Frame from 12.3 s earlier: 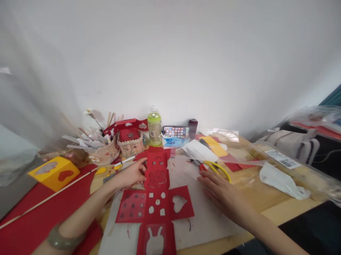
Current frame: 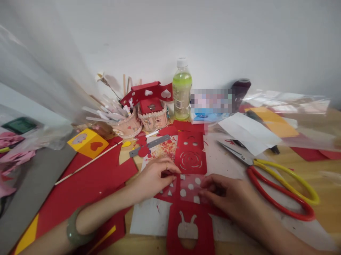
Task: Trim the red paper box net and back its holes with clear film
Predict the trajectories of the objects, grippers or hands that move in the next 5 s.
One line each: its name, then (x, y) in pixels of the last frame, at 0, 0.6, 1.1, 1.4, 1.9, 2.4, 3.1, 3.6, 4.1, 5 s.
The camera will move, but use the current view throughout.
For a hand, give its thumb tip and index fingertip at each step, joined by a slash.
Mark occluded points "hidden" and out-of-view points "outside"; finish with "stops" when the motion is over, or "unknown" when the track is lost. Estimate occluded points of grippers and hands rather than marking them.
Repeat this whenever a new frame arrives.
left hand: (174, 175)/(181, 176) (177, 185)/(181, 180) (178, 187)/(179, 186) (178, 185)/(176, 185) (178, 183)/(176, 184) (177, 182)/(173, 185) (178, 187)/(174, 188) (179, 186)/(175, 187) (178, 188)/(173, 189) (178, 188)/(181, 189)
right hand: (203, 190)/(200, 193) (198, 190)/(198, 195) (214, 197)/(203, 189) (215, 211)/(199, 196) (220, 216)/(199, 196) (222, 206)/(200, 196) (222, 208)/(201, 196) (225, 214)/(200, 197) (221, 209)/(199, 196) (215, 206)/(192, 196)

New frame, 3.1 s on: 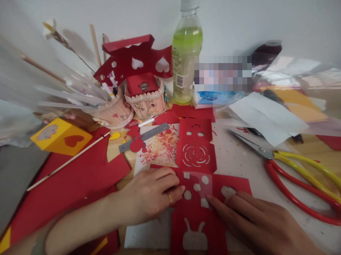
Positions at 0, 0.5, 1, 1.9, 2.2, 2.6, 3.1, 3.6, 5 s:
small clear film square: (198, 189) (198, 189) (198, 189) (198, 190) (197, 190) (197, 189) (197, 180) (197, 148) (214, 180)
left hand: (182, 190)/(176, 191) (184, 190)/(178, 188) (182, 190)/(175, 190) (182, 193)/(186, 191) (190, 215)/(183, 194) (187, 195)/(185, 194) (190, 189)/(190, 178) (190, 146)/(192, 135) (216, 167)/(211, 184)
right hand: (243, 220)/(211, 201) (243, 224)/(210, 201) (237, 216)/(208, 199) (234, 218)/(200, 201) (227, 215)/(202, 200) (209, 207)/(199, 188) (211, 188)/(199, 174) (212, 135)/(197, 144) (201, 156)/(200, 161)

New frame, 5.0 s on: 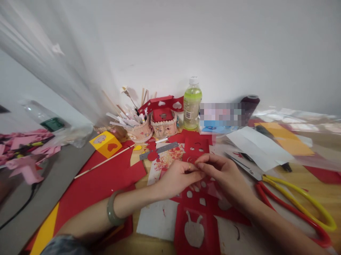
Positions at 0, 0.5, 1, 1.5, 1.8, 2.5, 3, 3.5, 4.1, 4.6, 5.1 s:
small clear film square: (205, 181) (204, 182) (204, 182) (204, 181) (204, 182) (204, 183) (202, 175) (200, 177) (198, 181) (196, 172) (136, 147)
left hand: (207, 174)/(203, 185) (208, 173)/(203, 185) (206, 173)/(203, 184) (206, 174)/(203, 186) (207, 175)/(202, 186) (207, 176)/(203, 186) (202, 172)/(205, 174) (200, 177)/(202, 182) (201, 160)/(196, 176) (193, 153)/(195, 162) (123, 137)/(123, 144)
right hand: (197, 163)/(197, 168) (197, 166)/(196, 168) (198, 167)/(196, 169) (196, 166)/(196, 170) (198, 168)/(196, 169) (198, 168)/(196, 169) (207, 162)/(203, 155) (205, 166)/(197, 161) (205, 172)/(198, 171) (209, 166)/(203, 167) (165, 131)/(168, 135)

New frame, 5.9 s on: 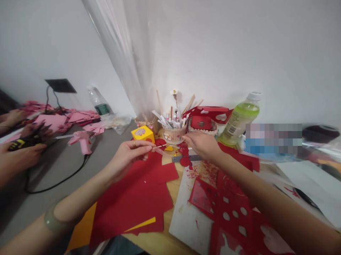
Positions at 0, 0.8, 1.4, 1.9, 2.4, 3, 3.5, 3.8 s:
small clear film square: (162, 152) (242, 217) (235, 214) (235, 210) (237, 211) (237, 214) (236, 214) (244, 212)
left hand: (152, 148)/(153, 147) (231, 206)/(235, 207) (228, 199)/(231, 200) (226, 196)/(229, 199) (226, 194)/(229, 198) (223, 195)/(226, 197) (220, 192)/(224, 196) (235, 211)/(231, 215)
right hand: (183, 139)/(184, 139) (253, 209)/(247, 210) (240, 211)/(241, 217) (246, 211)/(238, 206) (249, 206)/(243, 207) (248, 207)/(241, 206) (249, 208)/(241, 207) (269, 218)/(255, 207)

